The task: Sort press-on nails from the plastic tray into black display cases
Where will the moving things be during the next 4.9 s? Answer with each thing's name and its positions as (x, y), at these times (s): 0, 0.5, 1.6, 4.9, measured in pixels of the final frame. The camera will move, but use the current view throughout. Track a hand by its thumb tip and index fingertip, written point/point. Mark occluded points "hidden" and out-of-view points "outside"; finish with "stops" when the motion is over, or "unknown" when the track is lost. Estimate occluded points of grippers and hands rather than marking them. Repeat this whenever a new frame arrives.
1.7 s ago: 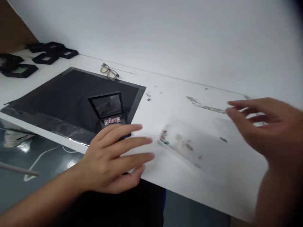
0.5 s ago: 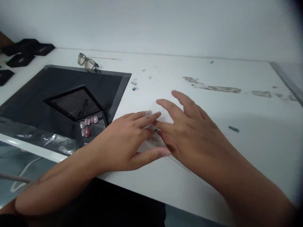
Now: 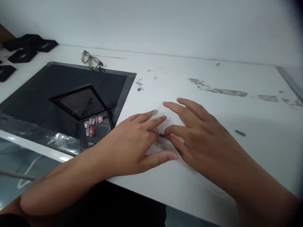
left hand: (178, 159)/(165, 136) (179, 158)/(168, 139) (181, 154)/(171, 134) (51, 152)/(61, 144)
right hand: (175, 131)/(169, 138) (174, 132)/(168, 137) (192, 133)/(189, 133) unknown

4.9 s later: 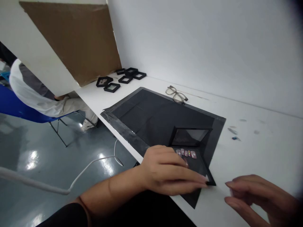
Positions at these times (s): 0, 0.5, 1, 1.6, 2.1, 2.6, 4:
small pink press-on nail: hidden hidden (204, 177) (194, 178) (197, 181) (196, 164) (193, 160)
left hand: (207, 186)/(204, 178) (194, 174)/(192, 168) (190, 176)/(185, 169) (176, 171)/(177, 166) (176, 171)/(176, 166) (176, 171)/(176, 166) (172, 169)/(175, 165)

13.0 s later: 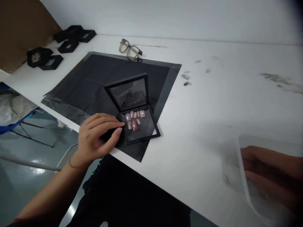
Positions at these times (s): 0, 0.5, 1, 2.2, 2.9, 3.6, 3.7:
small mauve press-on nail: hidden hidden hidden (157, 121) (152, 121) stops

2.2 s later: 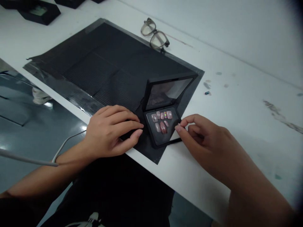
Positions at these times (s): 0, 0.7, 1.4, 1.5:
small mauve press-on nail: (179, 125) (173, 124) stops

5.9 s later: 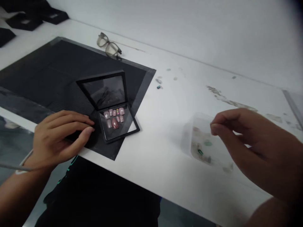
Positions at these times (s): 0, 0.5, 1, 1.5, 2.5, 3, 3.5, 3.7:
black hinged display case: (112, 108) (112, 108) (112, 108) (112, 108) (112, 108) (120, 117) (122, 124) (123, 124)
left hand: (92, 130)/(93, 131) (93, 131)/(92, 131) (90, 131)/(91, 132) (90, 132)/(91, 132) (80, 112)/(73, 91) (108, 107)/(114, 100) (106, 143)/(121, 132) (116, 151)/(126, 130)

